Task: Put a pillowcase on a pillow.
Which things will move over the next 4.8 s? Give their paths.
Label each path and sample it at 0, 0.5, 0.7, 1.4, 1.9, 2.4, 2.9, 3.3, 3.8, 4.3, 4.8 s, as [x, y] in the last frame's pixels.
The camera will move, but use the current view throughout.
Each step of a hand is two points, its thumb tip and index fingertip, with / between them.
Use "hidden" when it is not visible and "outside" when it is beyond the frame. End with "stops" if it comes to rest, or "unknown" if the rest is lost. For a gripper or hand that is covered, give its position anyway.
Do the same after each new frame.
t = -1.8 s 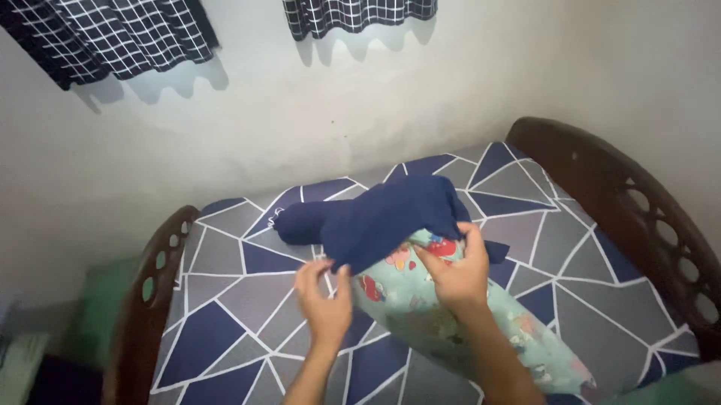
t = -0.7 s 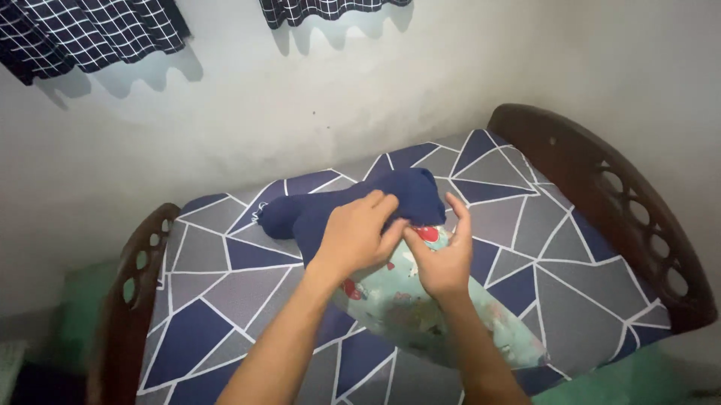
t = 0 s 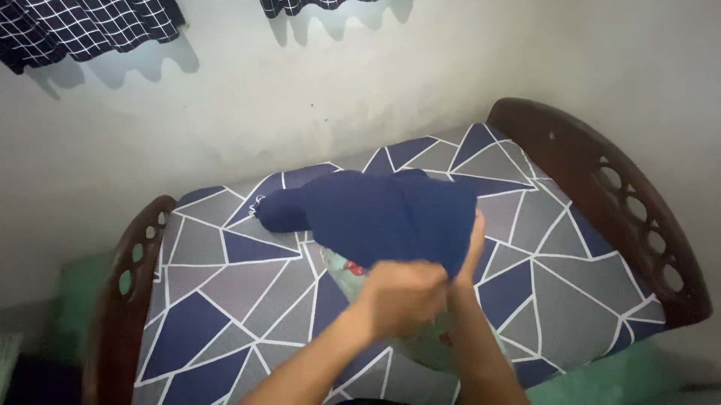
mint green cartoon-print pillow: [411, 287] [437, 288] [428, 290] [439, 285] [408, 284] [351, 250] [365, 272] [337, 260] [354, 281] [361, 238] [349, 234]
navy blue pillowcase: [394, 223] [386, 236] [396, 246] [429, 208] [437, 201] [365, 158] [356, 180] [364, 182] [400, 180] [362, 150] [328, 135]
left hand: [436, 290]/[429, 286] [472, 306]/[462, 297] [488, 341]/[482, 335] [354, 267]/[349, 255] [364, 230]/[354, 206] [368, 204]/[329, 177] [333, 206]/[302, 190] [305, 189]/[316, 178] [342, 193]/[336, 177] [303, 162]/[314, 150] [301, 169]/[297, 153]
right hand: [436, 218]/[455, 199] [441, 216]/[460, 197] [454, 216]/[473, 205] [472, 230]/[506, 219] [475, 233]/[522, 219] [397, 223]/[413, 184] [351, 240]/[345, 226] [346, 272]/[349, 275] [358, 214]/[359, 204] [349, 262]/[370, 229] [340, 291]/[362, 213]

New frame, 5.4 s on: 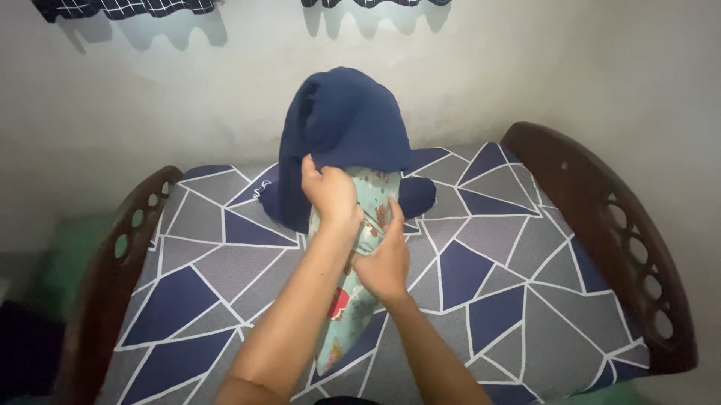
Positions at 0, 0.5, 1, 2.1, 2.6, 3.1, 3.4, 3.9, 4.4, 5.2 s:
mint green cartoon-print pillow: [360, 236] [373, 232] [379, 250] [381, 267] [397, 238] [403, 262] [393, 263] [387, 251] [389, 230] [423, 213]
navy blue pillowcase: [344, 126] [370, 114] [379, 149] [401, 183] [429, 133] [421, 144] [424, 168] [406, 320] [388, 322] [393, 317]
left hand: [328, 167]/[321, 146] [329, 140]/[329, 133] [409, 182]/[395, 198] [457, 256]/[448, 250] [366, 155]/[362, 148] [366, 167]/[354, 157] [363, 219]/[361, 210] [367, 273]/[366, 272] [347, 287]/[349, 281] [338, 243]/[350, 242]
right hand: [343, 245]/[400, 199] [388, 233]/[406, 193] [408, 219]/[419, 191] [405, 220]/[407, 215] [452, 205]/[451, 177] [462, 214]/[449, 209] [470, 218]/[458, 220] [465, 223]/[453, 215] [474, 227]/[463, 209] [472, 253]/[475, 235]

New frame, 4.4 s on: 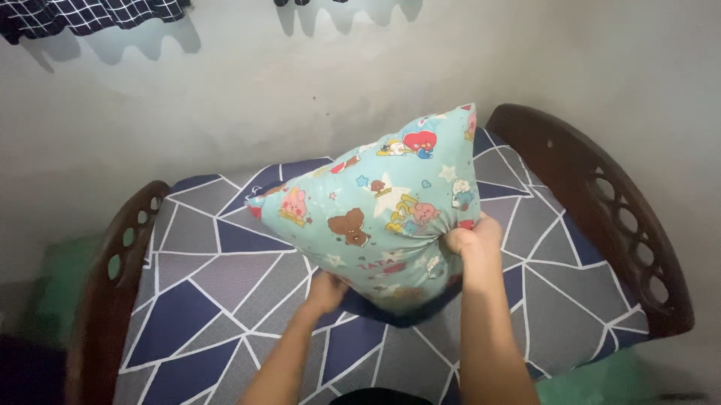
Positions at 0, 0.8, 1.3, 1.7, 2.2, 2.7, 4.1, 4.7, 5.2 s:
mint green cartoon-print pillow: [383, 219] [416, 199] [428, 187] [411, 181] [428, 187] [408, 162] [360, 214] [365, 220] [406, 236]
navy blue pillowcase: [389, 312] [392, 307] [337, 277] [332, 269] [331, 285] [330, 287] [401, 317] [442, 330] [401, 328]
left hand: [345, 280]/[347, 274] [331, 238]/[344, 235] [322, 182]/[306, 153] [338, 203]/[335, 149] [346, 182]/[348, 163] [313, 141]/[322, 148] [283, 248]/[294, 241] [286, 262]/[329, 253] [299, 266]/[302, 236]
right hand: [469, 210]/[456, 192] [468, 237]/[469, 218] [486, 230]/[466, 211] [475, 211]/[444, 206] [487, 221]/[457, 213] [429, 248]/[428, 233] [472, 220]/[460, 219] [476, 205]/[474, 209] [493, 224]/[497, 223]

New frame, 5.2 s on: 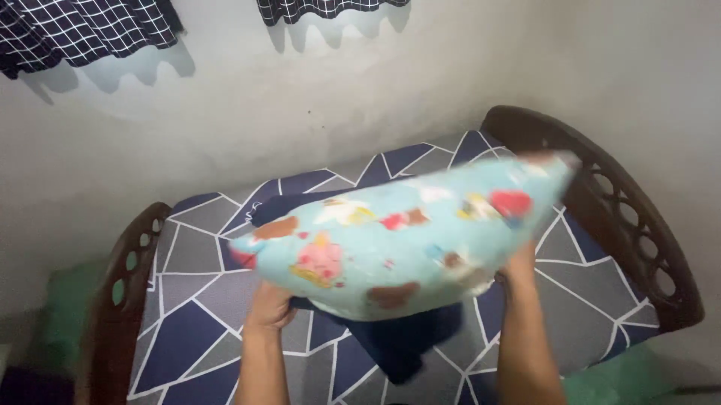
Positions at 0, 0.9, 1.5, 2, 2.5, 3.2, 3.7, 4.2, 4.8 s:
mint green cartoon-print pillow: [400, 242] [363, 226] [386, 232] [410, 202] [429, 187] [380, 226] [379, 264] [393, 257] [401, 253]
navy blue pillowcase: [400, 335] [418, 319] [393, 349] [388, 323] [388, 280] [408, 325] [404, 350] [425, 344] [376, 340]
left hand: [294, 279]/[297, 248] [307, 270]/[323, 264] [309, 291]/[328, 247] [319, 264]/[308, 243] [309, 213]/[297, 220] [312, 237]/[321, 225] [322, 258]/[323, 248] [328, 273]/[324, 263] [326, 263]/[334, 256]
right hand: [486, 225]/[490, 224] [468, 218]/[466, 203] [460, 224]/[449, 226] [457, 227]/[449, 216] [478, 244]/[472, 218] [513, 225]/[466, 217] [451, 251]/[452, 239] [481, 238]/[484, 226] [480, 248]/[469, 244]

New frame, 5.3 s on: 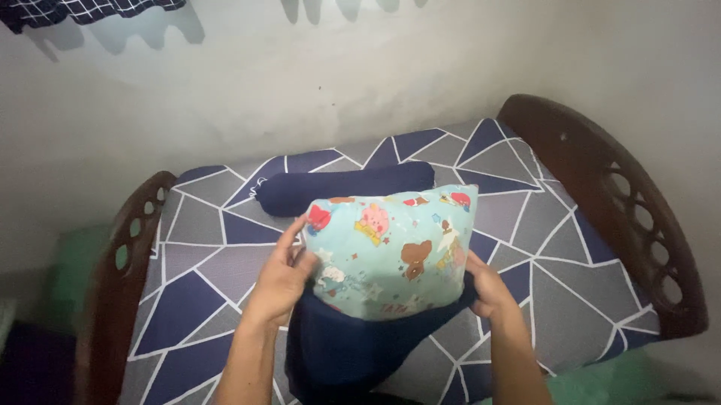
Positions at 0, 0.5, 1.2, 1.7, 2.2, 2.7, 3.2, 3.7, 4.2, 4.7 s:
mint green cartoon-print pillow: [389, 264] [377, 273] [380, 284] [393, 289] [411, 286] [360, 297] [408, 321] [416, 273] [406, 270] [405, 266]
navy blue pillowcase: [366, 347] [393, 344] [381, 339] [489, 321] [515, 289] [414, 303] [476, 319] [484, 296] [472, 315] [397, 334]
left hand: [318, 253]/[312, 220] [292, 286]/[301, 247] [296, 290]/[299, 270] [311, 312]/[313, 271] [421, 267]/[392, 232] [408, 268]/[401, 243] [435, 301]/[433, 269] [326, 249]/[334, 254] [348, 294]/[366, 293] [316, 245]/[329, 247]
right hand: [459, 259]/[448, 249] [464, 256]/[454, 248] [477, 254]/[472, 239] [480, 239]/[471, 232] [471, 238]/[467, 226] [443, 254]/[435, 251] [448, 252]/[442, 251] [514, 229]/[517, 237] [515, 227]/[521, 233] [524, 255]/[521, 253]

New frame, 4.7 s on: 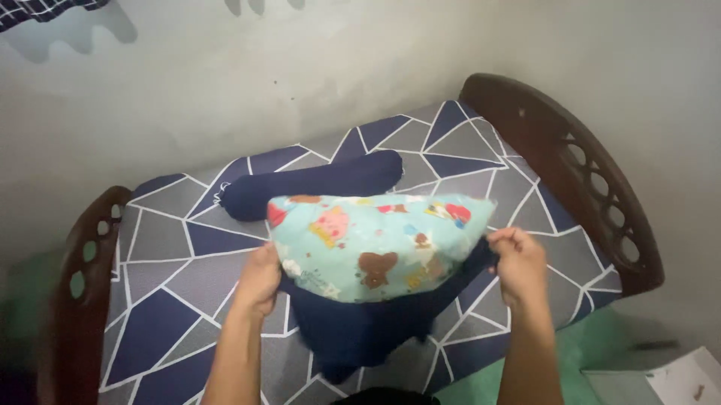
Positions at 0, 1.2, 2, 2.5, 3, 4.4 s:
mint green cartoon-print pillow: [377, 256] [385, 308] [408, 279] [410, 291] [410, 278] [449, 275]
navy blue pillowcase: [372, 326] [279, 284] [345, 243] [339, 290] [350, 259] [432, 271]
left hand: [284, 242]/[299, 242] [375, 219]/[357, 244] [348, 276]/[340, 259] [390, 241]/[397, 238] [383, 258]/[374, 245] [392, 287]/[357, 271]
right hand: [494, 238]/[490, 236] [359, 321]/[367, 290] [392, 259]/[408, 243] [393, 250]/[405, 243] [402, 242]/[412, 229] [503, 233]/[496, 222]

